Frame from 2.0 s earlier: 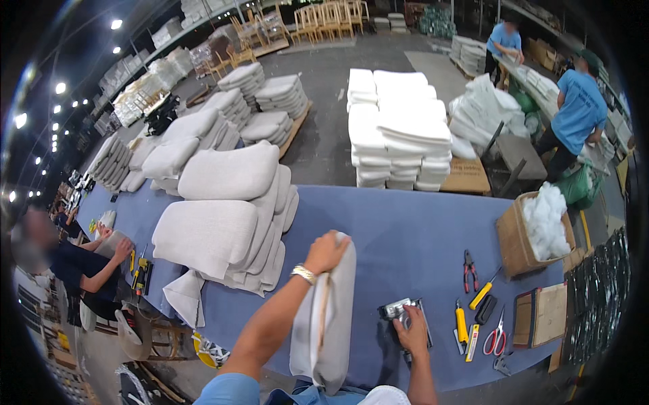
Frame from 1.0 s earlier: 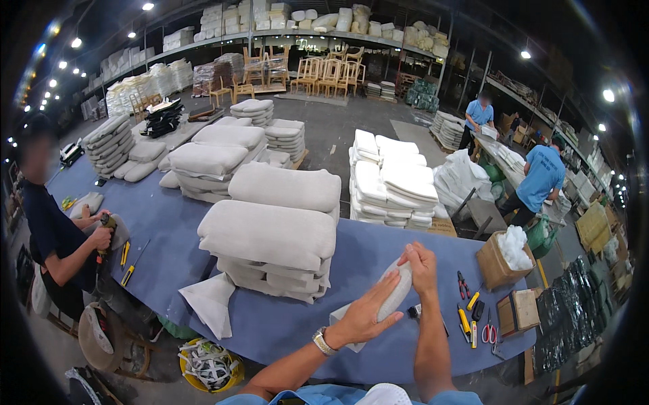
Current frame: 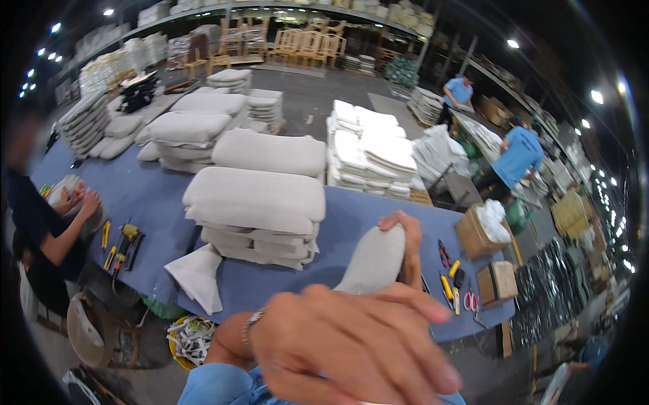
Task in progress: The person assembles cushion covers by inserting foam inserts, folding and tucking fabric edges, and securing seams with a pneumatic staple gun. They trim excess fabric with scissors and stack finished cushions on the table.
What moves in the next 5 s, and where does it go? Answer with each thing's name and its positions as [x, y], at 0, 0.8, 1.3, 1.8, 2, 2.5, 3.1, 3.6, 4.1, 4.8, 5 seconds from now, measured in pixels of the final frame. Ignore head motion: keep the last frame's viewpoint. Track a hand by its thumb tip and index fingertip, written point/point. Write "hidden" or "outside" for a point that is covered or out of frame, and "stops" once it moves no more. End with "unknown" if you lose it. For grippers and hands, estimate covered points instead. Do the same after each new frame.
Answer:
grey fabric-covered cushion: [373, 263] [374, 280] [368, 272] [358, 255] [375, 256] [381, 270] [387, 273] [381, 270] [388, 276] [414, 251] [405, 258]
left hand: outside [397, 367]/[433, 336] [380, 236]/[383, 209] [345, 237]/[355, 232] [362, 273]/[360, 254] [381, 236]/[383, 240] [375, 289]/[367, 285] [386, 330]/[360, 312] [353, 289]/[372, 261] [386, 232]/[398, 205] [391, 235]/[384, 208]
right hand: [404, 213]/[388, 229] [406, 227]/[384, 235] [422, 230]/[413, 212] [374, 256]/[368, 240] [376, 260]/[369, 247] [402, 245]/[396, 236] [400, 292]/[394, 285] [390, 287]/[383, 279] [406, 292]/[395, 285] [400, 257]/[403, 257] [382, 262]/[383, 254]

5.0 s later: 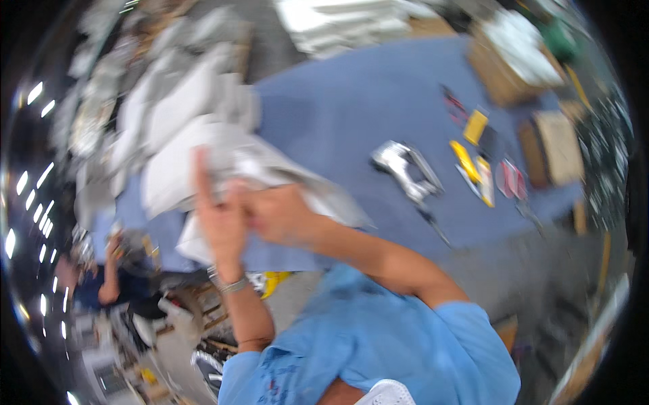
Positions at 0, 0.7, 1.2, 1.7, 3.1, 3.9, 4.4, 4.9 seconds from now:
grey fabric-covered cushion: [289, 182] [299, 142] [313, 173] [297, 191] [318, 170] [303, 198] [275, 199] [257, 196]
red and white scissors: [511, 176] [511, 176] [511, 176] [507, 172] [255, 105] [241, 103] [252, 106] [275, 230]
left hand: [230, 178]/[204, 148] [248, 155]/[245, 143] [277, 143]/[265, 142] [257, 174]/[261, 180] [342, 208]/[295, 179] [271, 174]/[264, 168] [252, 170]/[242, 167] [227, 184]/[219, 180]
right hand: [243, 212]/[241, 200] [305, 152]/[313, 133] [310, 196]/[301, 175] [507, 193]/[516, 185] [258, 114]/[241, 78] [230, 115]/[221, 85] [232, 115]/[233, 89] [271, 231]/[293, 223]

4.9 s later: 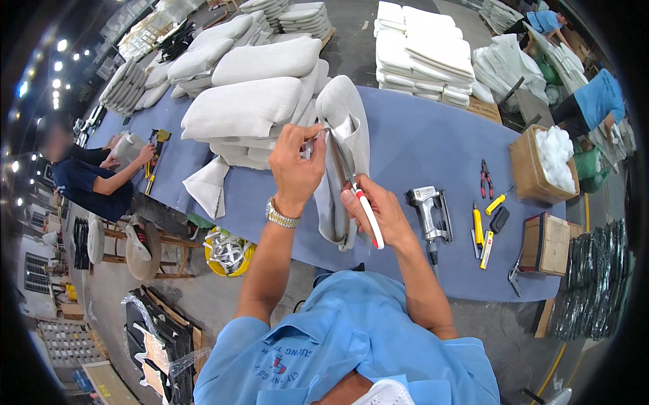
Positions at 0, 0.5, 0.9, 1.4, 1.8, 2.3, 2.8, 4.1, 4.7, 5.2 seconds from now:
grey fabric-covered cushion: [342, 160] [339, 159] [340, 160] [343, 163] [342, 162] [340, 160] [341, 162] [346, 160] [327, 165] [357, 168]
red and white scissors: [356, 190] [353, 184] [356, 182] [357, 186] [359, 188] [360, 187] [365, 181] [394, 182] [392, 203] [391, 217]
left hand: [320, 136]/[319, 128] [316, 138]/[318, 129] [320, 148]/[325, 141] [323, 149]/[326, 145] [317, 151]/[319, 146] [320, 160]/[324, 157] [321, 162]/[321, 155] [316, 161]/[316, 156] [355, 190]/[351, 188] [234, 237]/[219, 238]
right hand: [340, 194]/[351, 200] [339, 188]/[346, 195] [339, 189]/[355, 194] [341, 194]/[359, 196] [345, 192]/[356, 198] [344, 194]/[353, 200] [353, 189]/[361, 194] [358, 192]/[393, 157] [397, 157]/[379, 148] [388, 166]/[383, 155]

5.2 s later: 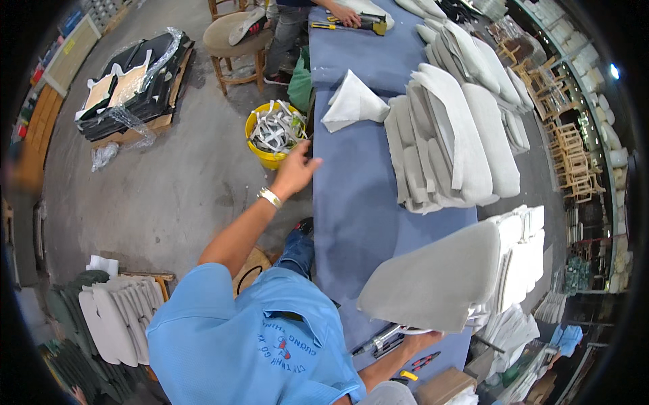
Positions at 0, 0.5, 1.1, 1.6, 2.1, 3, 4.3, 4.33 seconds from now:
grey fabric-covered cushion: [438, 280] [372, 253] [373, 269] [440, 282] [431, 254] [419, 275] [423, 276] [424, 275]
red and white scissors: [414, 330] [426, 321] [455, 315] [490, 279] [456, 266] [460, 258] [397, 295] [398, 294]
left hand: [321, 162]/[310, 140] [364, 159]/[370, 178] [302, 213]/[305, 211] [503, 243]/[511, 243] [501, 199]/[491, 207] [444, 259]/[454, 239] [451, 253]/[444, 223] [451, 252]/[444, 223]
right hand: [450, 311]/[452, 297] [416, 305]/[430, 304] [458, 308]/[458, 293] [485, 270]/[500, 258] [445, 263]/[469, 266] [452, 253]/[464, 245] [385, 301]/[391, 283] [385, 300]/[391, 282]

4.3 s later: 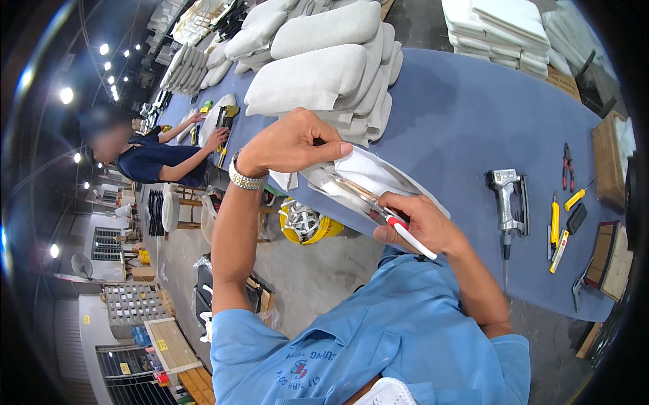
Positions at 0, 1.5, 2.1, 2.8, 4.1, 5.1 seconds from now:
grey fabric-covered cushion: [370, 184] [376, 182] [380, 177] [382, 176] [368, 175] [364, 179]
red and white scissors: [387, 216] [405, 220] [398, 209] [397, 210] [401, 212] [388, 212]
left hand: [348, 151]/[317, 153] [355, 145]/[334, 147] [361, 137]/[333, 143] [367, 138]/[348, 143] [325, 190]/[317, 176] [316, 200]/[308, 192]
right hand: [371, 239]/[378, 215] [384, 243]/[395, 211] [376, 235]/[388, 200] [378, 232]/[393, 200] [379, 234]/[378, 226] [367, 236]/[367, 222]

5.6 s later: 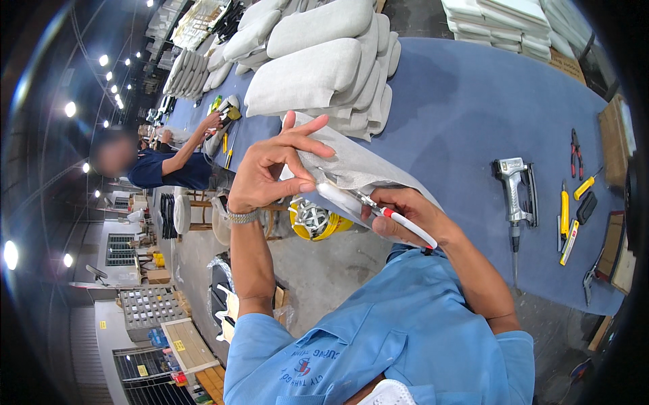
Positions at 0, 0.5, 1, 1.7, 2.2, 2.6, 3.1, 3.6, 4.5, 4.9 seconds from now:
grey fabric-covered cushion: [360, 178] [375, 175] [377, 173] [381, 169] [404, 181] [402, 174] [365, 196] [404, 187] [424, 150] [443, 203]
red and white scissors: [381, 211] [396, 206] [529, 243] [542, 235] stops
left hand: [314, 194]/[302, 188] [315, 167]/[301, 167] [310, 82]/[309, 90] [431, 127]/[421, 128] [481, 133]/[468, 130] [468, 124]/[454, 120] [409, 186]/[406, 183] [298, 219]/[304, 222] [399, 202]/[390, 166] [414, 239]/[413, 199]
right hand: [366, 229]/[369, 222] [365, 222]/[367, 210] [520, 237]/[531, 229] unknown

